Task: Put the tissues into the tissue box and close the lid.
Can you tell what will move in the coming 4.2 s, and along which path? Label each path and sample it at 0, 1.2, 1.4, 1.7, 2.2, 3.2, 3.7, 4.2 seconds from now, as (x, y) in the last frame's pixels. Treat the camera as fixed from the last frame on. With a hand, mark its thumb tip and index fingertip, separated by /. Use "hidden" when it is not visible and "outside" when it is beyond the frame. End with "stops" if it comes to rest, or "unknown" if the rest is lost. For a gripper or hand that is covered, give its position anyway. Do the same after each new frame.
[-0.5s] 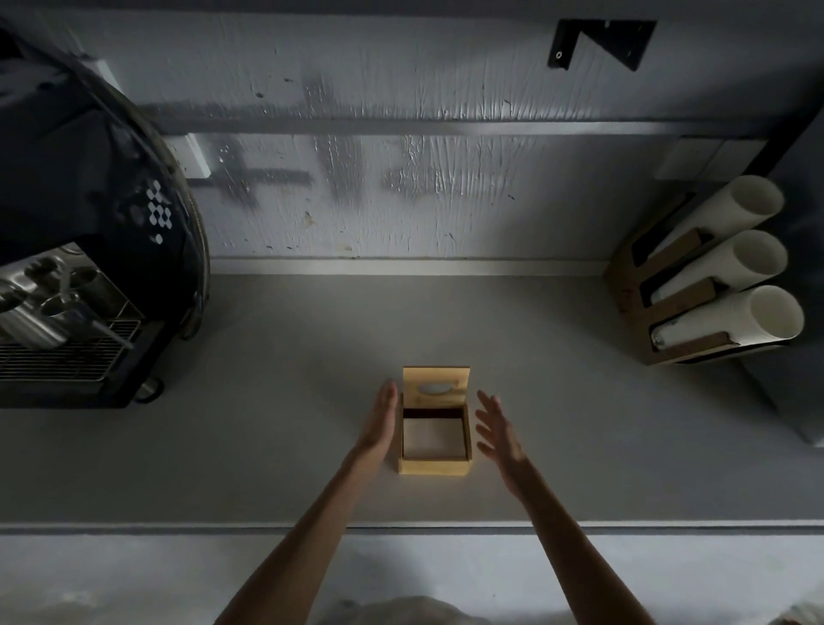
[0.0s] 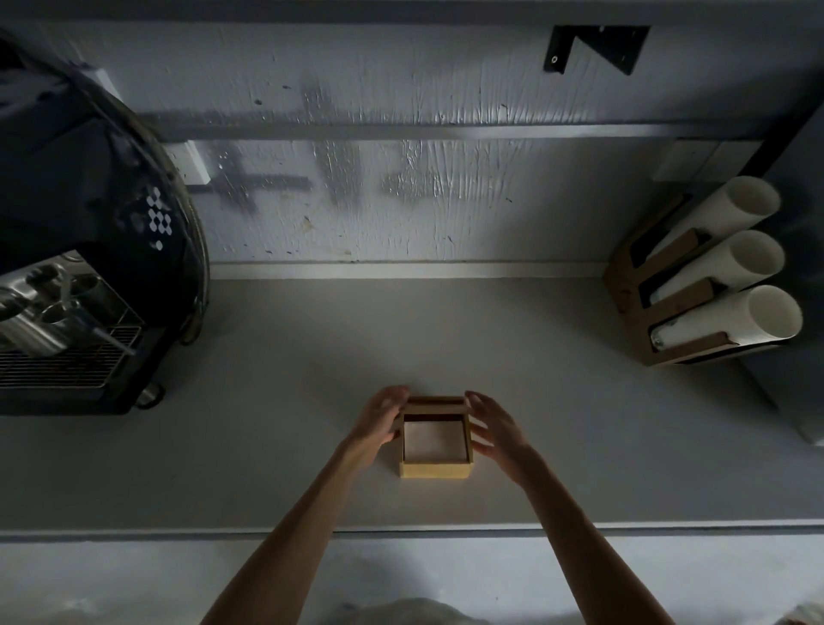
wooden tissue box: (435, 445) (432, 444) (437, 445) (437, 445) (437, 445) (453, 436) (486, 439) (533, 355)
wooden lid with oval slot: (435, 403) (435, 405) (435, 405) (435, 405) (437, 425) (453, 422) (485, 427) (533, 345)
left hand: (407, 395)/(414, 396) (415, 464)/(414, 439) (388, 434)/(394, 427) (418, 385)/(413, 406) (428, 449)/(416, 424) (421, 425)/(440, 422) (477, 461)/(467, 426) (507, 376)/(505, 334)
right hand: (473, 401)/(464, 401) (421, 451)/(431, 413) (481, 442)/(472, 437) (461, 384)/(451, 402) (460, 448)/(469, 419) (511, 427)/(488, 428) (496, 473)/(510, 432) (542, 383)/(557, 339)

